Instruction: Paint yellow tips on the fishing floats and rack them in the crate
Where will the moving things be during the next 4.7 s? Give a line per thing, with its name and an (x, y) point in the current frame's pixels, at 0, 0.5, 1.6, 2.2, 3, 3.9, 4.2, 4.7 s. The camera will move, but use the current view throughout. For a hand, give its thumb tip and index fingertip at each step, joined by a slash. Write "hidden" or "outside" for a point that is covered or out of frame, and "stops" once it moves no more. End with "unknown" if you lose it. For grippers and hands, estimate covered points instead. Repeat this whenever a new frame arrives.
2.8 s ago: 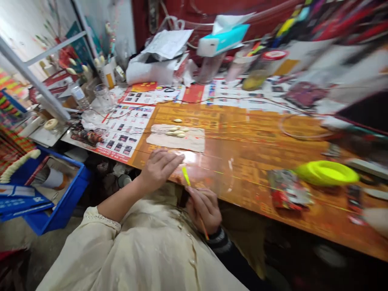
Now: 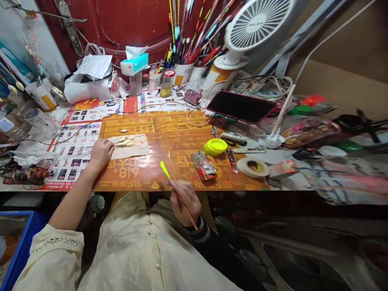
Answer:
paintbrush with yellow tip: (178, 195) (173, 175) (181, 182) (182, 180) (186, 171) (258, 142) (255, 142) (281, 147)
thin fishing float with cream body: (121, 144) (122, 164) (120, 179) (122, 175) (148, 163) (145, 164) stops
left hand: (114, 146)/(114, 147) (106, 169)/(109, 166) (82, 178)/(89, 174) (77, 179)/(86, 174) (143, 170)/(150, 162) (144, 168)/(146, 163) stops
right hand: (173, 191)/(171, 182) (167, 179)/(170, 166) (175, 184)/(179, 170) (177, 183)/(181, 171) (180, 175)/(186, 161) (248, 139)/(237, 139) (243, 137)/(232, 139) (262, 140)/(251, 144)

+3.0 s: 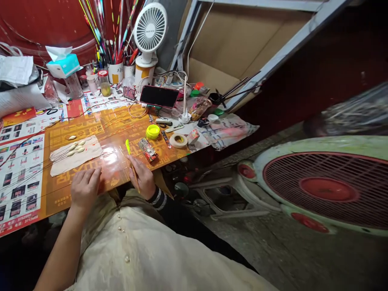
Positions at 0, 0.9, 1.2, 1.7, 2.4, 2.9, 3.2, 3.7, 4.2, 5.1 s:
paintbrush with yellow tip: (133, 165) (171, 127) (171, 127) (183, 127) (185, 140) (126, 200) (120, 200) (119, 199) (120, 199) (125, 195)
thin fishing float with cream body: (100, 169) (99, 170) (98, 170) (98, 170) (94, 177) stops
left hand: (99, 177)/(103, 167) (99, 175)/(99, 169) (98, 175)/(100, 170) (98, 175)/(100, 170) (95, 180)/(97, 175) stops
right hand: (130, 170)/(129, 156) (165, 126)/(161, 128) (163, 126)/(158, 128) (173, 125)/(169, 129) (179, 136)/(172, 136) (123, 200)/(115, 196) (119, 198)/(110, 194) (118, 197)/(109, 192) (118, 196)/(110, 190) (123, 194)/(116, 188)

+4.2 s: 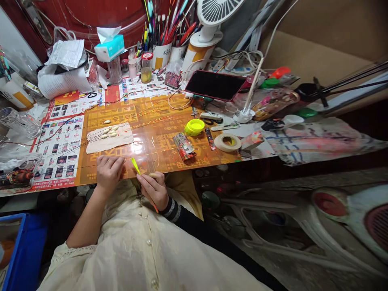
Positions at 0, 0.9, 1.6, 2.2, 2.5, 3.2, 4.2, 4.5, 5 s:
paintbrush with yellow tip: (145, 185) (150, 183) (152, 184) (158, 186) (159, 186) (189, 176) (190, 171) (192, 171) (167, 188)
right hand: (143, 182)/(137, 175) (148, 182)/(142, 174) (149, 183)/(144, 175) (155, 185)/(151, 176) (157, 184)/(153, 176) (184, 174)/(183, 164) (187, 170)/(186, 160) (188, 170)/(188, 160) (165, 184)/(161, 176)

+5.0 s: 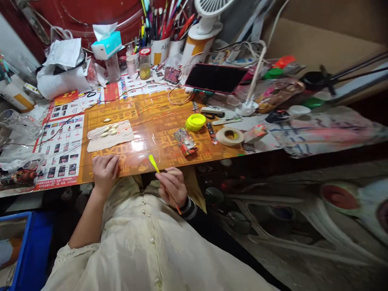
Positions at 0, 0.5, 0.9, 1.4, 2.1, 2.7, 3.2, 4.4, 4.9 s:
paintbrush with yellow tip: (165, 184) (138, 186) (136, 184) (137, 185) (132, 186) (130, 186) (131, 186) (144, 197) (144, 193)
thin fishing float with cream body: (119, 160) (115, 164) (115, 164) (115, 164) (111, 166) (111, 166) (111, 166) (65, 182) outside
left hand: (115, 163)/(117, 158) (115, 164)/(116, 159) (115, 165)/(116, 159) (114, 165)/(116, 159) (111, 167)/(114, 160) (111, 167)/(114, 160) (111, 167)/(113, 160) (56, 190)/(58, 184) outside
right hand: (163, 181)/(159, 173) (136, 184)/(129, 178) (135, 183)/(128, 176) (136, 183)/(129, 177) (131, 186)/(122, 181) (130, 185)/(120, 179) (131, 185)/(122, 178) (141, 191)/(132, 190) unknown

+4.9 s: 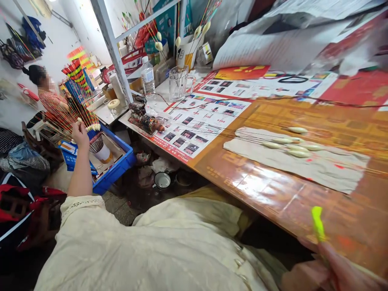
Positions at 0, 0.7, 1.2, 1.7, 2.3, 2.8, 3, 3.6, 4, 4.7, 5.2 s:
paintbrush with yellow tip: (336, 268) (354, 268) outside outside outside outside outside outside outside outside hidden
thin fishing float with cream body: hidden hidden (279, 129) (300, 129) (282, 159) (282, 177) (278, 179) (272, 175) (280, 170) (323, 165) (302, 160)
left hand: (81, 124)/(84, 125) (116, 126)/(113, 127) (261, 127)/(258, 128) (260, 129)/(258, 132) (223, 146)/(230, 145) (195, 143)/(206, 141) (190, 142)/(200, 140) (190, 140)/(200, 140) (199, 140)/(211, 133) (277, 168)/(319, 165) (277, 167)/(326, 164)

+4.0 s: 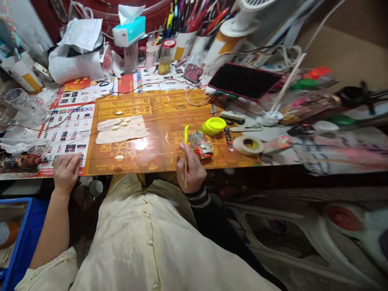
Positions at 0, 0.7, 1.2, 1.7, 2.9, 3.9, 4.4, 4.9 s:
paintbrush with yellow tip: (186, 157) (188, 146) (207, 165) (227, 176) (218, 170) (219, 174) (203, 173) (205, 172)
thin fishing float with cream body: (119, 158) (125, 147) (122, 147) (128, 143) (127, 147) (126, 147) stops
left hand: (80, 162)/(82, 153) (122, 154)/(127, 145) (122, 153)/(128, 144) (139, 150)/(145, 143) (167, 146)/(172, 140) (167, 148)/(171, 141) stops
right hand: (181, 160)/(186, 145) (180, 152)/(191, 135) (199, 163)/(201, 150) (219, 172)/(216, 164) (209, 167)/(213, 157) (210, 170)/(213, 161) (196, 170)/(195, 161) (198, 170)/(199, 159)

